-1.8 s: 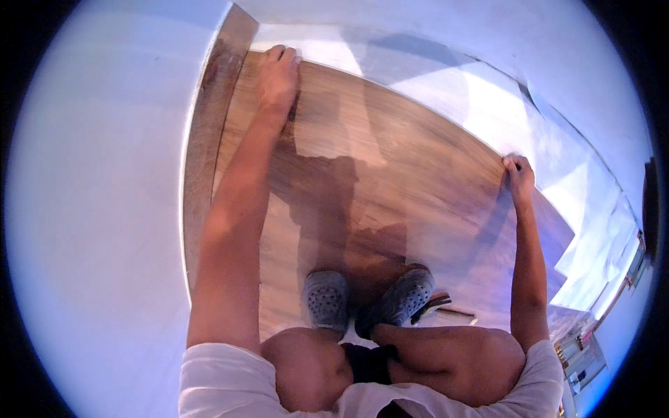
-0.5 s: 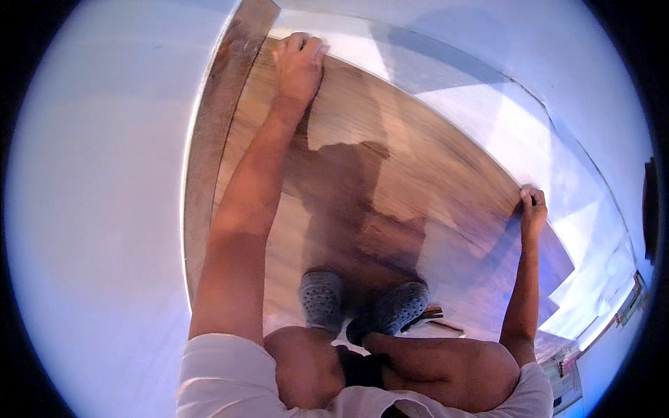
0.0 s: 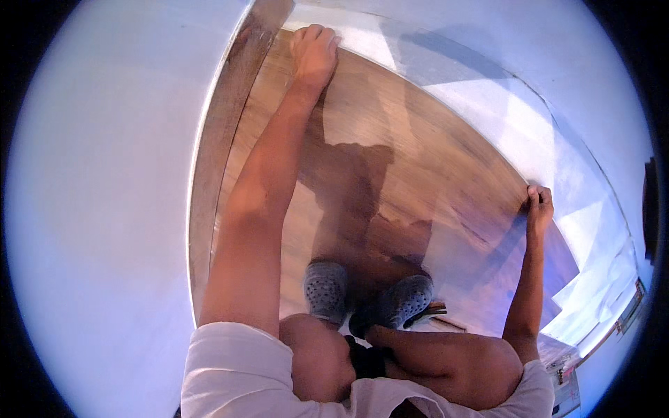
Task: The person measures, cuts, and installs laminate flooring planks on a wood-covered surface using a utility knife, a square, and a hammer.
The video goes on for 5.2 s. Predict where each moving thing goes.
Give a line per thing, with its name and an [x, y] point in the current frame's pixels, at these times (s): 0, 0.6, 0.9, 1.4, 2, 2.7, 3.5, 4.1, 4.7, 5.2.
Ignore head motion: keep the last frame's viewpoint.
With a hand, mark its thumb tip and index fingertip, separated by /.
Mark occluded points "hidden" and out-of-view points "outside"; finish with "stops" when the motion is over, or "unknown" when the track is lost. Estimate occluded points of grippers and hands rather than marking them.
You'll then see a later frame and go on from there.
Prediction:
wood-grain laminate plank: [429, 138] [418, 131] [451, 144] [460, 166] [520, 262] stops
claw hammer with wooden handle: [440, 318] [440, 318] [440, 318] [440, 318] [440, 318] [442, 319] [441, 324] [438, 294] [438, 294] [434, 317]
wood-grain laminate plank with grey back: hidden hidden hidden [513, 365] [513, 365] [513, 365] [513, 365] [513, 365] [508, 367] [501, 388]
left hand: [338, 37]/[333, 32] [338, 39]/[333, 25] [338, 38]/[327, 22] [331, 58]/[306, 35] [323, 130]/[314, 95] [303, 138]/[302, 107] [316, 135]/[321, 109] [287, 116]/[288, 93] [354, 271]/[366, 251] [413, 320]/[433, 321]
right hand: [530, 183]/[531, 186] [524, 199]/[531, 184] [516, 196]/[531, 184] [512, 206]/[531, 198] [480, 245]/[501, 236] [455, 336]/[458, 332] [413, 353]/[408, 345] [457, 341]/[455, 339] [470, 347]/[478, 343] [471, 363]/[466, 364]

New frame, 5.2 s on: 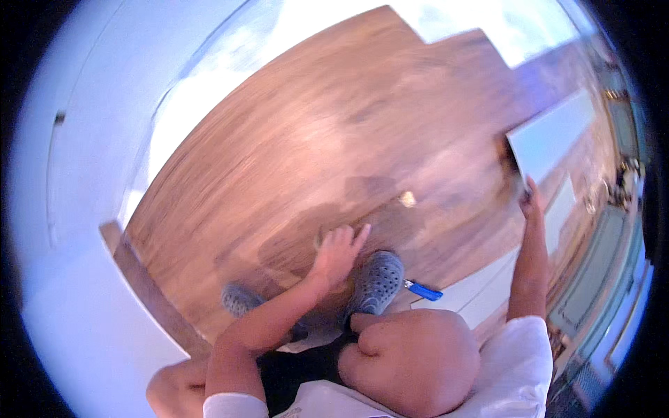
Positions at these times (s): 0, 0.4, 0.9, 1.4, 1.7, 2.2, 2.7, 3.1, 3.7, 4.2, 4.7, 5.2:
claw hammer with wooden handle: [366, 219] [353, 203] [309, 149] [331, 144] [319, 146] stops
wood-grain laminate plank with grey back: [552, 134] [555, 135] [566, 154] [553, 179] [580, 163] [557, 170] [464, 177] [472, 175] [567, 335] [543, 408] [565, 338] [564, 303]
left hand: [349, 248]/[365, 223] [329, 227]/[348, 198] [293, 174]/[305, 139] [323, 165]/[332, 136] [412, 219]/[424, 189] [419, 238]/[415, 228] [369, 248]/[356, 234] [334, 250]/[350, 238] outside outside outside [355, 215]/[350, 203]
right hand: [527, 176]/[527, 183] [528, 167]/[528, 176] [533, 191]/[533, 193] [517, 188]/[513, 190] [470, 206]/[470, 215] [485, 186]/[480, 190] [525, 149]/[511, 147] [578, 191]/[571, 187] unknown

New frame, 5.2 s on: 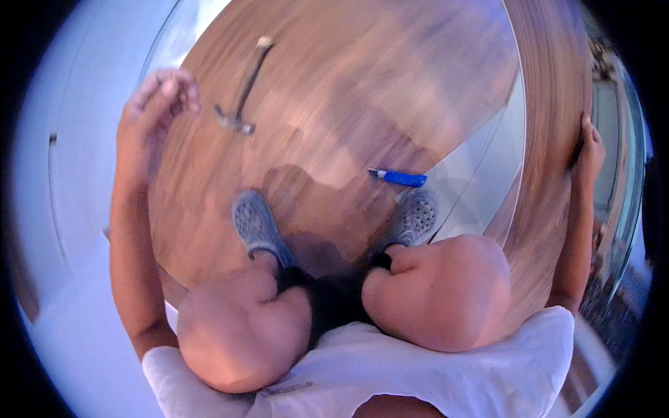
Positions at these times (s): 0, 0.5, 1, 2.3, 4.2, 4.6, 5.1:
wood-grain laminate plank with grey back: [551, 136] [450, 59] [335, 117] [293, 204] [344, 145] stops
blue utility knife: [399, 178] [399, 178] [399, 178] [399, 178] [427, 145] [428, 145] [451, 143]
metal try square: hidden [258, 324] [266, 306] [304, 337] [304, 337] [257, 327] [348, 148]
left hand: [175, 84]/[194, 86] [196, 293]/[194, 285] [303, 312]/[288, 317] [268, 298]/[253, 307] [288, 315]/[277, 310] [249, 317]/[241, 307] [306, 131]/[305, 121]
right hand: [586, 117]/[580, 118] [470, 41]/[471, 46] [368, 74]/[391, 72] [286, 163]/[299, 145] [430, 157]/[439, 147] [432, 150]/[439, 139] [448, 147]/[454, 141]

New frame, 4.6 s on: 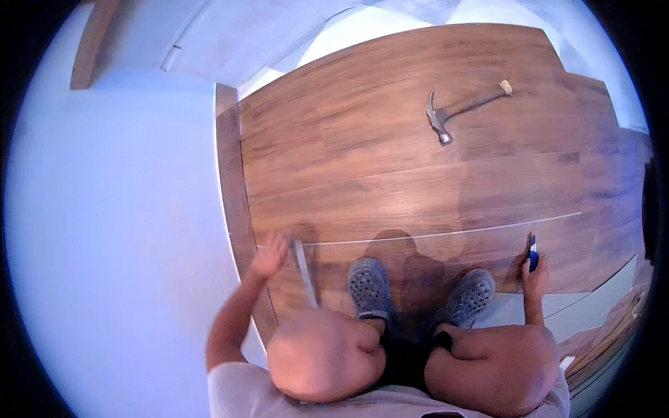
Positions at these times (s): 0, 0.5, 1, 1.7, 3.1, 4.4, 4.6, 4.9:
wood-grain laminate plank with grey back: [418, 201] [418, 201] [418, 201] [418, 201] [418, 201] [418, 201] [471, 196] [457, 203]
blue utility knife: [533, 254] [546, 267] [538, 277] [545, 251] [538, 177] [543, 286] stops
metal try square: [303, 266] [510, 205] [529, 189] [529, 191] [520, 195] [502, 204] [503, 240] [514, 246]
left hand: [286, 251]/[289, 237] [486, 166]/[490, 158] [508, 154]/[510, 143] [506, 155]/[510, 144] [521, 170]/[512, 147] [491, 174]/[489, 163] [485, 215]/[481, 198] [458, 215]/[455, 170]
right hand: [531, 260]/[540, 257] [543, 267]/[548, 267] [538, 275]/[541, 272] [543, 254]/[543, 247] [533, 182]/[537, 188] [558, 235]/[565, 235] [577, 179]/[582, 180] [588, 167]/[583, 164]

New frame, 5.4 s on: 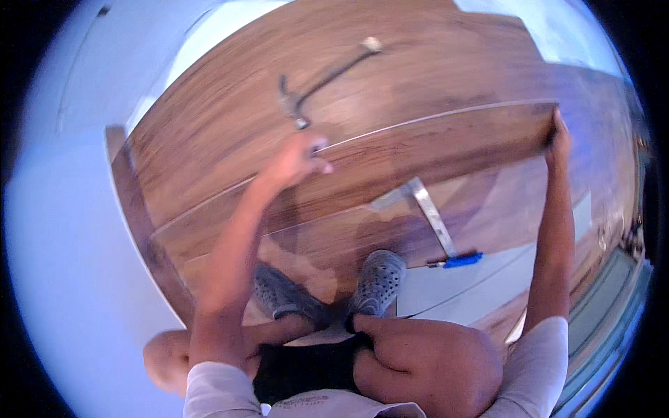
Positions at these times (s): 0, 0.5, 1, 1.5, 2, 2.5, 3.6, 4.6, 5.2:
wood-grain laminate plank with grey back: [361, 169] [365, 160] [381, 152] [392, 147] [390, 140] [369, 144] [351, 164] [347, 153] [354, 154]
metal try square: [429, 210] [429, 210] [419, 198] [529, 204] [528, 214] stops
short grey-backed laminate offcut: hidden hidden hidden hidden hidden [505, 74] [433, 322] [468, 364] [468, 364]
left hand: [328, 171]/[321, 154] [339, 211]/[349, 198] [352, 203]/[374, 192] [369, 207]/[385, 184] [466, 118]/[465, 113] [464, 125]/[463, 114] [370, 143]/[386, 123] [261, 188]/[257, 165] [256, 206]/[256, 189]
right hand: [559, 113]/[552, 108] [569, 112]/[548, 109] [430, 222]/[437, 206] [528, 193]/[534, 191] [505, 92]/[512, 107] [513, 91]/[528, 103] [473, 319]/[461, 314] [347, 224]/[349, 224] [328, 206]/[329, 198]

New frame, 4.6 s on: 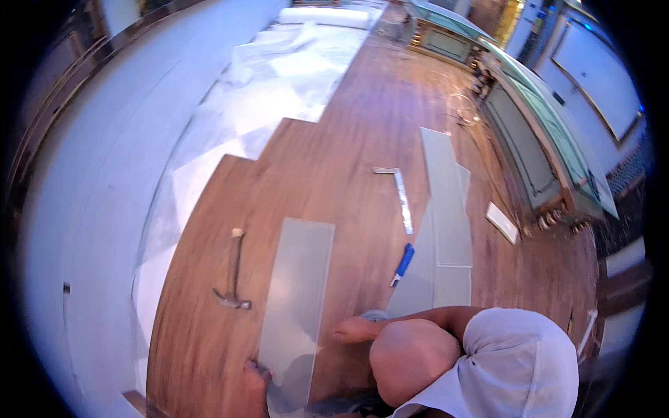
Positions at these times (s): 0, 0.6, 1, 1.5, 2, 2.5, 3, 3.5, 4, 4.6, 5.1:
wood-grain laminate plank with grey back: [295, 308] [295, 302] [296, 329] [283, 246] [160, 232] [177, 334] stops
left hand: [272, 374]/[255, 364] [276, 379]/[266, 371] [310, 362]/[304, 349] [269, 339]/[244, 317] [285, 343]/[267, 315] [184, 361]/[185, 345] [178, 363]/[179, 358] [180, 367]/[187, 363] [182, 371]/[191, 369] [182, 373]/[192, 378] [189, 379]/[189, 384]
right hand: [335, 336]/[338, 336] [314, 340]/[312, 337] [314, 317]/[314, 318] [402, 127]/[389, 104] [221, 116]/[225, 118] [163, 291]/[170, 279] [216, 261]/[223, 261] [217, 259]/[222, 256] [213, 272]/[220, 274] stops

